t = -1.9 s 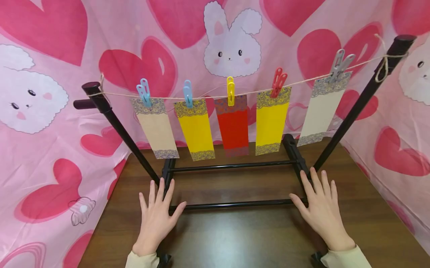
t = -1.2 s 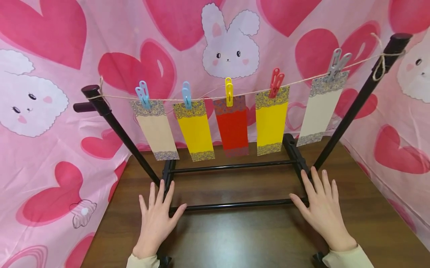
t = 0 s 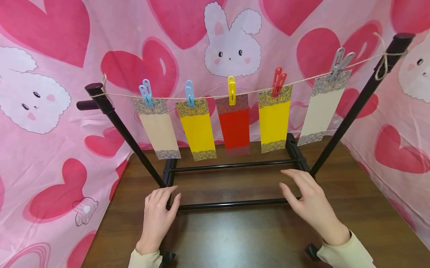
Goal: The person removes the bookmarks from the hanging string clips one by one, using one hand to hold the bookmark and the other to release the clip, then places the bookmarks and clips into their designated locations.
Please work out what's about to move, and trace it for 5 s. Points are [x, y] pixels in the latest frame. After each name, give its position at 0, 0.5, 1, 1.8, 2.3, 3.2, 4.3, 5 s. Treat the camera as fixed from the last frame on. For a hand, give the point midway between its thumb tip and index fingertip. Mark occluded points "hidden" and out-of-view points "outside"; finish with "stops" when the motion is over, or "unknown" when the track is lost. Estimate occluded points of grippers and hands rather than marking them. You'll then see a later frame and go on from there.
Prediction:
left hand: [177, 194] [173, 190] [166, 184] [159, 172] [155, 163] [152, 151] [153, 140] [152, 139]
right hand: [283, 181] [267, 175] [253, 171] [228, 163] [213, 154] [182, 130] [143, 83] [144, 89]

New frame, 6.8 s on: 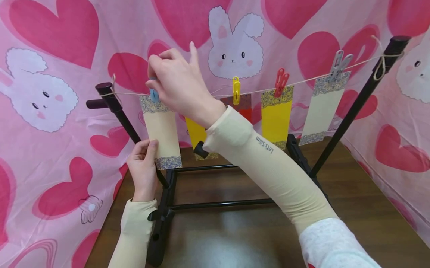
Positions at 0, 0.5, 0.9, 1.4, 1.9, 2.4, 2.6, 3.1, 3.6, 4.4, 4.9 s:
cream bookmark with patterned ends: [162, 133] [160, 135] [159, 135] [159, 138] [158, 141] [159, 143] [158, 144] [159, 146] [159, 148] [159, 154] [159, 160]
light blue clothespin: [154, 92] [153, 89] [152, 87] [155, 85] [157, 85] [166, 90] [170, 92] [182, 103] [199, 113] [235, 132] [250, 144]
left hand: [153, 140] [152, 141] [152, 142] [150, 145] [150, 147] [150, 149] [150, 150] [150, 153] [149, 156] [150, 161] [150, 166]
right hand: [148, 80] [147, 76] [146, 75] [149, 74] [152, 78] [161, 83] [165, 86] [179, 97] [199, 108] [239, 131] [257, 141]

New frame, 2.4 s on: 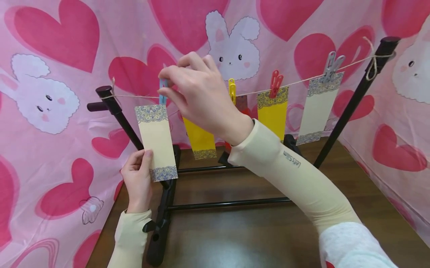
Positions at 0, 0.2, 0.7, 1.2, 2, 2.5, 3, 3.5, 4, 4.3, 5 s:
cream bookmark with patterned ends: [157, 144] [157, 145] [158, 147] [157, 149] [157, 155] [157, 161] [157, 163] [159, 165] [155, 169] [154, 170] [153, 175]
light blue clothespin: [163, 92] [167, 94] [178, 105] [195, 114] [230, 133] [245, 143] [264, 146] [274, 148] [282, 151] [286, 153] [291, 155]
left hand: [149, 150] [149, 151] [149, 154] [149, 157] [149, 162] [149, 167] [149, 170] [150, 172] [147, 175] [146, 177] [145, 182]
right hand: [158, 85] [162, 88] [175, 99] [195, 110] [234, 132] [251, 141] [271, 146] [283, 147] [292, 151] [295, 153] [300, 154]

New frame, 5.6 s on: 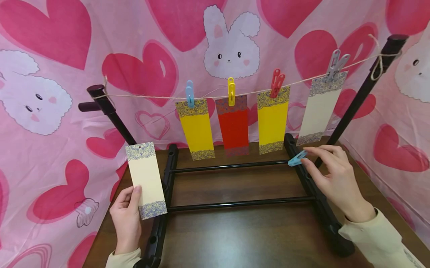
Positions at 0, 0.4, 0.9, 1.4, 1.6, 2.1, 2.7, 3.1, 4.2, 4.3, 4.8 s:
cream bookmark with patterned ends: [146, 181] [143, 182] [142, 184] [139, 188] [138, 189] [135, 193] [128, 197] [125, 199] [118, 206] [119, 207] [121, 209]
light blue clothespin: [298, 159] [301, 159] [306, 161] [310, 164] [313, 166] [321, 168] [327, 169] [335, 171] [344, 174] stops
left hand: [138, 187] [134, 189] [133, 191] [129, 195] [129, 197] [125, 200] [118, 204] [114, 206] [108, 213] stops
right hand: [308, 158] [310, 157] [315, 160] [320, 162] [323, 163] [330, 165] [337, 166] [346, 169] [355, 170] stops

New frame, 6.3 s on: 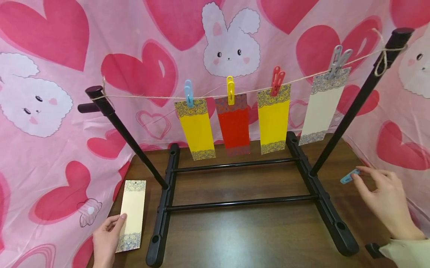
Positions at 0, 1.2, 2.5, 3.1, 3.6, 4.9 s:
cream bookmark with patterned ends: [132, 215] [135, 223] stops
light blue clothespin: [349, 176] [351, 180] [352, 185] [352, 185] [355, 187] [354, 197]
left hand: [121, 218] [125, 226] [126, 230] [126, 226] stops
right hand: [360, 172] [361, 177] [363, 181] [362, 180] [365, 183] [360, 190]

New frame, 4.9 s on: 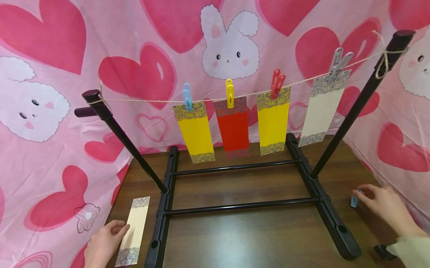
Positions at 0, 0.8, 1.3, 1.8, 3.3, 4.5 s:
light blue clothespin: [355, 199] hidden hidden [358, 210] [358, 210] hidden
left hand: [124, 228] [124, 230] [124, 228] [124, 226] [133, 215] [147, 202]

